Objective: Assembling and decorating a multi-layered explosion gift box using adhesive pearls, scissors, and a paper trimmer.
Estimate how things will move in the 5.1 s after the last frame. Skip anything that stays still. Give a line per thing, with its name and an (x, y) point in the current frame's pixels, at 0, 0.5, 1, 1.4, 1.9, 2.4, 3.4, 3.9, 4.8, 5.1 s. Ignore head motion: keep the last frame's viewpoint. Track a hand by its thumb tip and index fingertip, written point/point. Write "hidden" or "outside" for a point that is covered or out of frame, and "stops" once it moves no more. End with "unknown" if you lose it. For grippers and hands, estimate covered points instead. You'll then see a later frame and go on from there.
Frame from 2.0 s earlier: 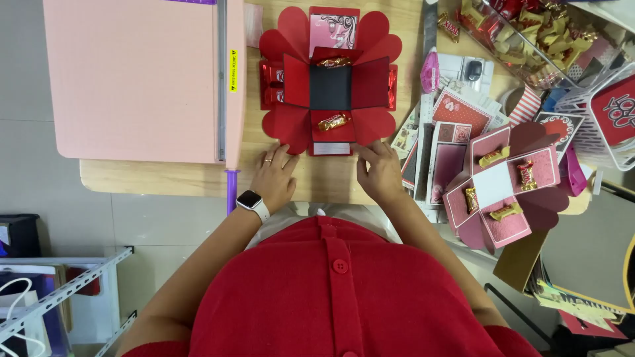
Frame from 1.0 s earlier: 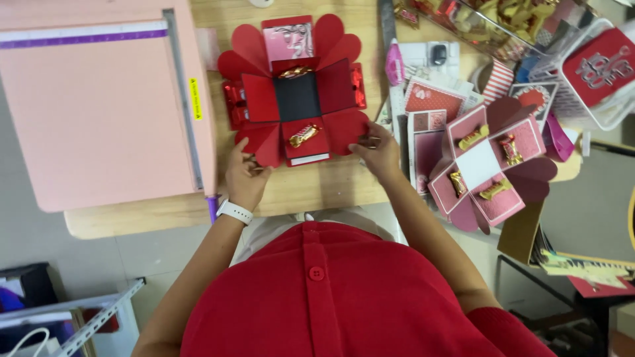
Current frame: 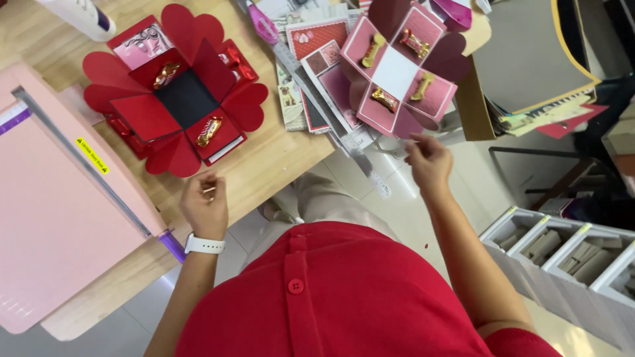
pink and maroon box layer with candies: (394, 73) (397, 75) (375, 71) (294, 83) (283, 94) (260, 117) (311, 92) (336, 83) (374, 38) (359, 55)
patterned card box layer with black center: (408, 4) (408, 4) (408, 4) (408, 4) (381, 78) (377, 81) (374, 39) outside stops
left hand: (221, 181)/(213, 170) (340, 133)/(326, 115) (314, 107)/(314, 99) (250, 119)/(241, 108) (243, 139)/(248, 137) (225, 185)/(231, 185) (267, 120)/(257, 107) (293, 87)/(276, 78) (449, 63)/(431, 27) (413, 94)/(428, 54)
right hand: (410, 144)/(412, 136) (436, 109)/(444, 102) (417, 116)/(421, 99) (387, 97)/(382, 95) (446, 55)/(439, 49) (441, 58)/(440, 50) (409, 25)/(407, 16) outside outside outside

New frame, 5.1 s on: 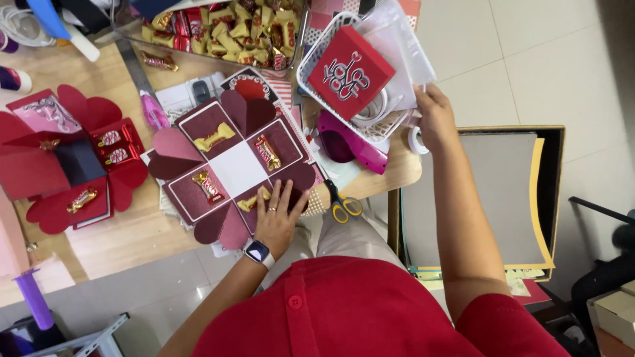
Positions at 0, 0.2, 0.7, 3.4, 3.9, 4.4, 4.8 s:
white plastic basket holding a red lid: (359, 77) (358, 70) (359, 70) hidden hidden hidden (346, 73)
sheet of adhesive pearls: (314, 202) (314, 202) (314, 202) (314, 202) (267, 191) (197, 265) (106, 355)
left hand: (295, 219)/(308, 192) (291, 218)/(293, 185) (286, 221)/(291, 188) unknown
right hand: (413, 85)/(408, 86) (418, 81)/(416, 78) (416, 76)/(405, 76) (274, 199)/(273, 188) (273, 200)/(273, 189) (201, 269)/(201, 262) (122, 354)/(123, 338)

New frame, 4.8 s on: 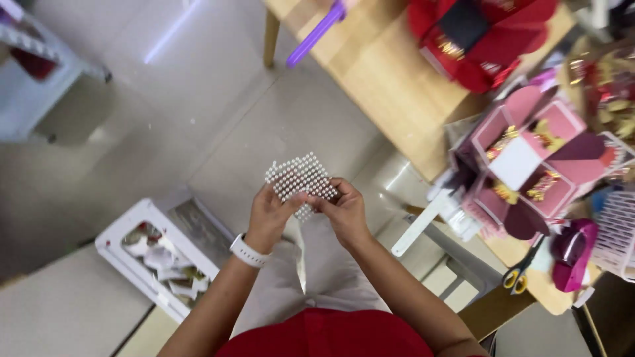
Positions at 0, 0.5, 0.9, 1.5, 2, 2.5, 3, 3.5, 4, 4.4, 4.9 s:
sheet of adhesive pearls: (301, 181) (382, 89) (391, 48) (426, 34) (426, 16) (403, 18) (402, 12) (364, 45) (365, 58) (367, 57) (362, 65)
left hand: (308, 193)/(298, 181) (397, 81)/(390, 71) (398, 24)/(407, 28) (426, 63)/(424, 38) (434, 41)/(428, 33) (419, 35)/(408, 35) (416, 26)/(408, 25) (373, 60)/(364, 49) (344, 88)/(335, 79) (355, 85)/(363, 41) (349, 90)/(360, 50)
right hand: (309, 196)/(322, 185) (431, 117)/(427, 114) (403, 85)/(414, 78) (437, 63)/(449, 51) (440, 43)/(438, 44) (421, 53)/(420, 50) (422, 87)/(421, 89) (436, 83)/(429, 87) (418, 92)/(411, 95) (374, 109)/(376, 111) (363, 90)/(366, 91)

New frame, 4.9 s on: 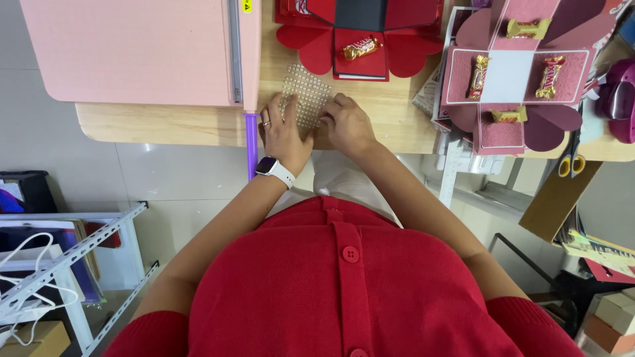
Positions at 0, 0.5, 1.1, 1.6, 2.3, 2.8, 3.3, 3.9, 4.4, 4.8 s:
sheet of adhesive pearls: (306, 96) (305, 97) (304, 96) (315, 113) (321, 127) (320, 121) (316, 123) (319, 116) (317, 116) (308, 112)
left hand: (312, 133)/(295, 97) (303, 139)/(296, 100) (312, 131)/(296, 101) (317, 145)/(307, 118) (322, 154)/(313, 135) (345, 134)/(350, 125) (343, 123)/(339, 120) (344, 117)/(341, 116) (343, 115)/(338, 114) (350, 128)/(354, 117)
right hand: (322, 118)/(325, 117) (324, 118)/(323, 118) (324, 116)/(326, 113) (339, 138)/(339, 130) (342, 153)/(345, 143) (349, 139)/(353, 129) (356, 127)/(359, 124) (351, 119)/(353, 116) (352, 119)/(352, 116) (364, 116)/(364, 114)

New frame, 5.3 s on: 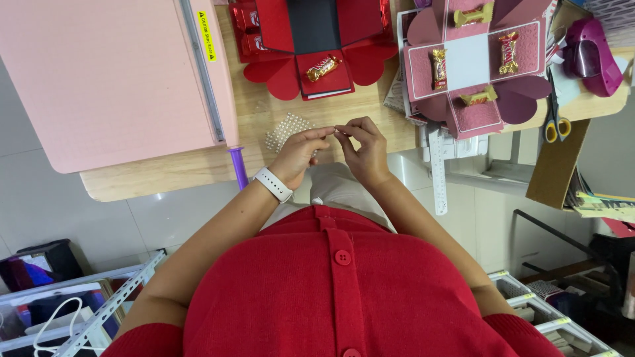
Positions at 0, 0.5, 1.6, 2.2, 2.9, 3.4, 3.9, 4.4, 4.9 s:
single adhesive pearl: (335, 130) (333, 134) (391, 86) (348, 78) (359, 92) (359, 96) stops
left hand: (330, 144)/(335, 127) (327, 149)/(335, 132) (361, 96)/(368, 81) (343, 112)/(342, 105) (343, 109)/(338, 109) stops
right hand: (338, 132)/(337, 128) (336, 135)/(336, 132) (390, 88)/(393, 83) (350, 80)/(350, 77) (361, 94)/(361, 92) stops

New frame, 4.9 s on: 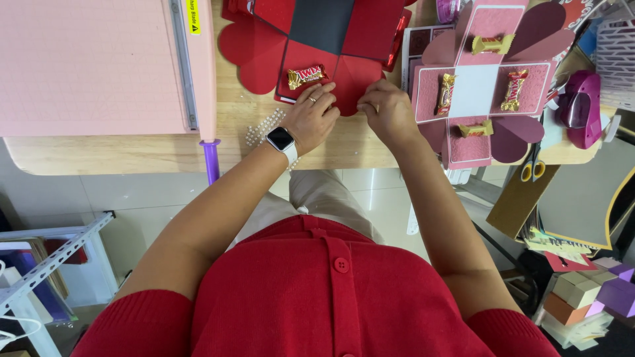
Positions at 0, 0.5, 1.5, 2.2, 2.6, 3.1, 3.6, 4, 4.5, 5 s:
sheet of adhesive pearls: (269, 133) (269, 133) (289, 145) (280, 137) (280, 139) (285, 140) (283, 140) (287, 140) (283, 133) (283, 133)
left hand: (339, 113)/(332, 114) (323, 127)/(327, 116) (286, 173)/(287, 134) (299, 167)/(301, 145) (301, 161)/(304, 152) (305, 157)/(302, 152) (305, 144)/(302, 144) (321, 161)/(313, 147) (335, 153)/(327, 137) (352, 141)/(345, 128)
right hand: (362, 105)/(359, 102) (371, 106)/(369, 95) (317, 157)/(325, 142) (306, 155)/(302, 151) (306, 156)/(308, 147) (307, 157)/(308, 152) (316, 152)/(318, 147) (330, 160)/(325, 157) (334, 159)/(333, 155) (352, 148)/(353, 148)

